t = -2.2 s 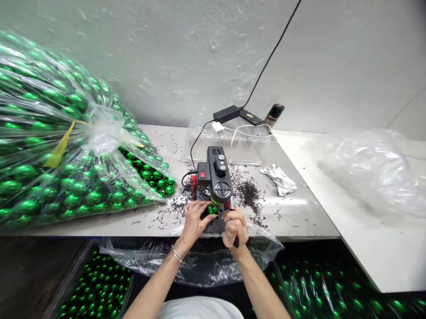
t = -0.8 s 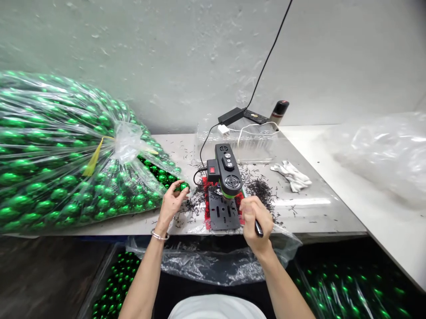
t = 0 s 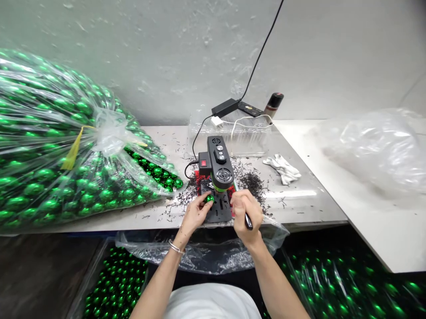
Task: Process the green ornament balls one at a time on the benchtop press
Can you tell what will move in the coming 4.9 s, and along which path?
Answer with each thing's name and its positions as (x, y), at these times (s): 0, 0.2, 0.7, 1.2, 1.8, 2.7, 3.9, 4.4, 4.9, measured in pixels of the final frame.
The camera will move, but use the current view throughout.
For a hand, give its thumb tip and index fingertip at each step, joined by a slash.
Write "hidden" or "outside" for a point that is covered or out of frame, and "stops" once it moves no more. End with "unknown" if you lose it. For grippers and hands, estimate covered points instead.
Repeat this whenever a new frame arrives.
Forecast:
black press lever handle: (248, 220) (247, 220) (246, 223) (240, 225) (254, 211) (249, 219) (249, 205) stops
green ornament ball: (178, 183) (178, 183) (178, 183) (178, 183) (178, 183) (179, 185) (212, 216) stops
left hand: (212, 201)/(211, 192) (215, 203)/(213, 194) (219, 203)/(216, 195) (219, 204)/(216, 196) (218, 210)/(214, 202) (187, 185)/(183, 179) (212, 222)/(213, 205) (180, 195)/(181, 188) (213, 224)/(215, 209)
right hand: (238, 200)/(234, 215) (237, 201)/(233, 216) (237, 204)/(232, 215) (236, 213)/(229, 218) (241, 193)/(237, 209) (239, 199)/(234, 213) (213, 218)/(213, 208) unknown

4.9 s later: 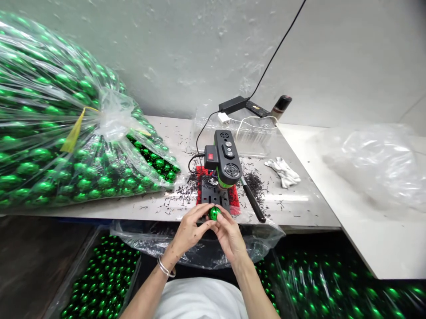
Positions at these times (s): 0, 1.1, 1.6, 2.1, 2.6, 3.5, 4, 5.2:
black press lever handle: (255, 205) (255, 205) (255, 205) (255, 211) (254, 209) (251, 223) (241, 225) (255, 219)
green ornament ball: (214, 214) (212, 215) (206, 200) (210, 197) (213, 195) (217, 198) (218, 197) hidden
left hand: (212, 220)/(215, 206) (214, 221)/(214, 205) (211, 203)/(206, 193) unknown
right hand: (217, 214)/(216, 206) (217, 211)/(210, 211) (235, 213)/(233, 208) (251, 215)/(260, 198) (246, 219)/(259, 201) (242, 208)/(234, 214) (238, 215)/(231, 218) (245, 200)/(241, 215)

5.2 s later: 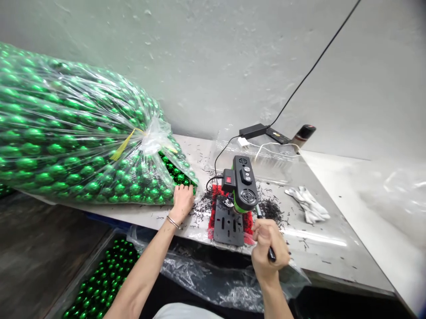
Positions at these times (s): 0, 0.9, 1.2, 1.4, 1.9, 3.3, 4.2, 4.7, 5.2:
black press lever handle: (270, 252) (270, 253) (269, 253) (270, 253) (257, 256) (272, 249) (271, 251) (270, 253) (268, 254)
green ornament ball: hidden (227, 219) (230, 220) (233, 221) (232, 219) (207, 276) hidden hidden hidden
green ornament ball: hidden hidden hidden hidden hidden hidden (210, 208) (227, 217) (228, 221)
left hand: (193, 194)/(193, 189) (227, 225)/(225, 214) (230, 226)/(229, 214) (232, 226)/(231, 215) (233, 225)/(230, 215) (193, 191)/(193, 189) (211, 206)/(210, 200) (229, 221)/(228, 212) (229, 223)/(228, 214)
right hand: (261, 228)/(255, 244) (261, 228)/(254, 242) (261, 229)/(254, 241) (261, 229)/(254, 242) (254, 240)/(246, 247) (261, 225)/(255, 241) (262, 228)/(254, 243) (260, 230)/(253, 242) (259, 230)/(251, 242)

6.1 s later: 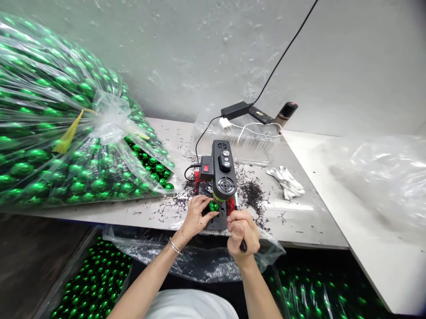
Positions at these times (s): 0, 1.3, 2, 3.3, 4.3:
black press lever handle: (242, 243) (236, 240) (254, 238) (250, 240) (237, 241)
green ornament ball: (214, 206) (214, 206) (212, 250) hidden hidden
green ornament ball: (169, 187) (169, 187) (169, 187) (199, 201) (214, 206)
left hand: (216, 210)/(215, 202) (215, 211)/(214, 201) (212, 256)/(216, 237) (202, 198)/(201, 192) (216, 209)/(214, 201)
right hand: (235, 225)/(228, 233) (234, 230)/(225, 234) (244, 211)/(236, 228) (242, 216)/(233, 231) (233, 230)/(225, 231)

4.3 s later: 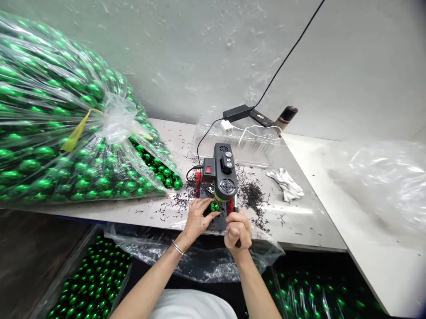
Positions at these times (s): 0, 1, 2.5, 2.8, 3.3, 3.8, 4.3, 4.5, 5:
black press lever handle: (238, 240) (252, 235) (250, 239) (238, 241) (237, 240) (258, 229) (251, 237) stops
green ornament ball: (215, 206) (186, 268) hidden hidden hidden hidden hidden hidden hidden
green ornament ball: (178, 184) hidden (215, 206) (215, 207) (215, 206) (207, 219) hidden hidden hidden
green ornament ball: hidden hidden hidden hidden hidden (169, 185) (173, 183) (175, 183) (195, 210)
left hand: (217, 210)/(215, 202) (180, 200)/(188, 189) (216, 210)/(216, 201) (216, 211)/(217, 202) (216, 212)/(217, 202) (211, 226)/(209, 211) (184, 178)/(183, 181) (185, 184)/(182, 178) (202, 212)/(200, 200)
right hand: (234, 230)/(226, 231) (243, 212)/(235, 227) (241, 217)/(233, 230) (235, 228)/(227, 232) (233, 229)/(226, 232) (247, 208)/(238, 224) (243, 214)/(235, 229) stops

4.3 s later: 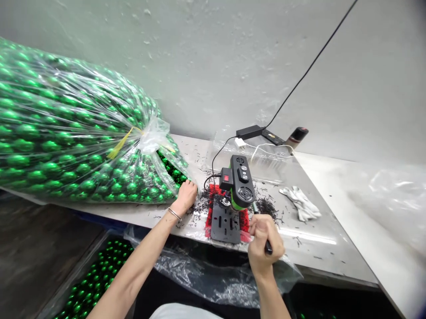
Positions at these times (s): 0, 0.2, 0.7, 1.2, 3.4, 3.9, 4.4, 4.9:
black press lever handle: (267, 245) (266, 246) (269, 246) (270, 243) (260, 227) stops
green ornament ball: (195, 190) (196, 190) (214, 214) (209, 218) hidden hidden hidden hidden
green ornament ball: hidden hidden hidden hidden hidden (185, 181) (214, 225) (244, 246)
left hand: (199, 188)/(198, 191) (200, 193)/(198, 188) (217, 222)/(213, 210) (211, 226)/(207, 209) (174, 180)/(180, 179) (188, 184)/(188, 177) (214, 232)/(214, 209) (195, 200)/(198, 192)
right hand: (258, 222)/(251, 237) (258, 223)/(251, 237) (261, 221)/(252, 234) (257, 221)/(248, 222) unknown

